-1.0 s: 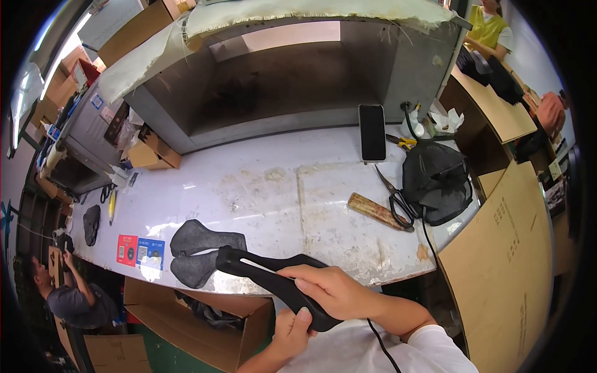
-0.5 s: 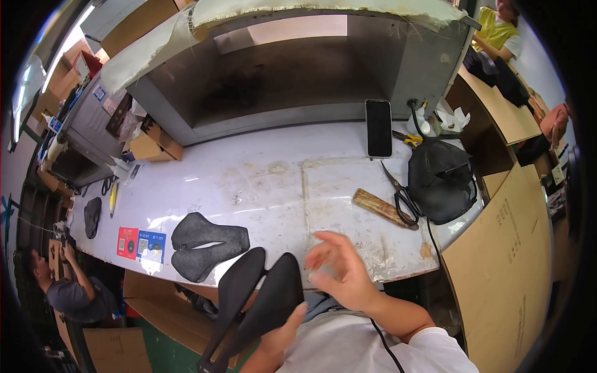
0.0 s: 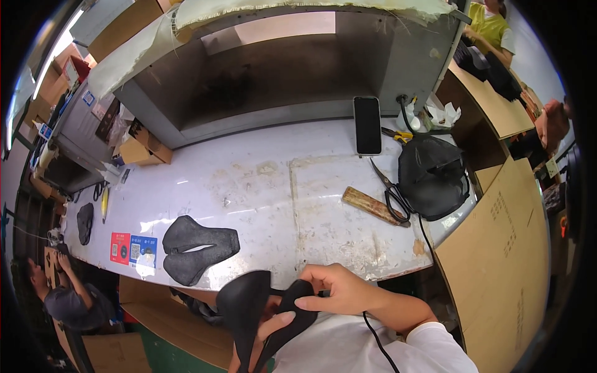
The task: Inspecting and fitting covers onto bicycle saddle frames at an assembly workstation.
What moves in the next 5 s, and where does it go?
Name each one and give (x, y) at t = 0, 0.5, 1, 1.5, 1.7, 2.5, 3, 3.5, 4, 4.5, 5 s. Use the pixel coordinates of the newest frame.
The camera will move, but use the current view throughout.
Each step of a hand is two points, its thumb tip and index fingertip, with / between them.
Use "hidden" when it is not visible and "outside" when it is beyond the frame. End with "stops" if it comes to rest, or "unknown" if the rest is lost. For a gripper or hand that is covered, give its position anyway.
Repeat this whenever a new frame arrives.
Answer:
black bicycle saddle with cover: (264, 315) (272, 328) (268, 323) (272, 305) (268, 302) (303, 282) (319, 271) (319, 275) (299, 289) (302, 291) (308, 292)
left hand: (289, 316)/(288, 305) (298, 302)/(297, 290) (295, 298)/(294, 285) (289, 285)/(285, 280) (277, 283)/(276, 278) (280, 272)/(272, 275) (307, 276)/(298, 279) (296, 281)/(295, 287) (262, 288)/(265, 285) (263, 284)/(278, 285) (282, 276)/(288, 290)
right hand: (301, 299)/(301, 293) (301, 287)/(308, 307) (306, 275)/(306, 293) (311, 275)/(316, 290) (316, 275)/(314, 293) (330, 261)/(337, 266) (313, 286)/(318, 248) (310, 296)/(308, 262) (290, 304)/(279, 278) (290, 308)/(277, 268) (307, 281)/(299, 245)

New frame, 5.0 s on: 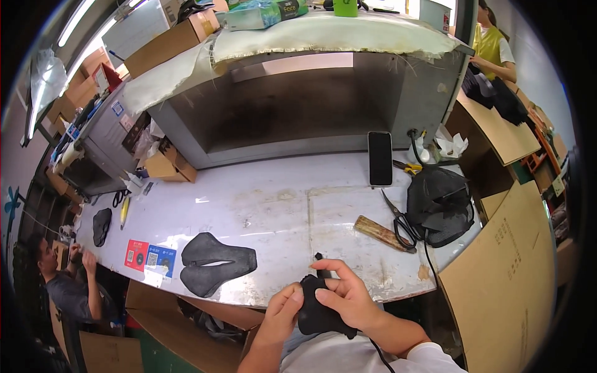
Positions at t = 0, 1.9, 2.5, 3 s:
black bicycle saddle with cover: (319, 306) (309, 292) hidden hidden
left hand: (297, 290)/(301, 303) (311, 297)/(307, 296) (214, 350)/(208, 350) (224, 280)/(223, 277)
right hand: (319, 295)/(315, 264) (315, 269)/(312, 251) (329, 301)/(306, 277) (345, 289)/(335, 280)

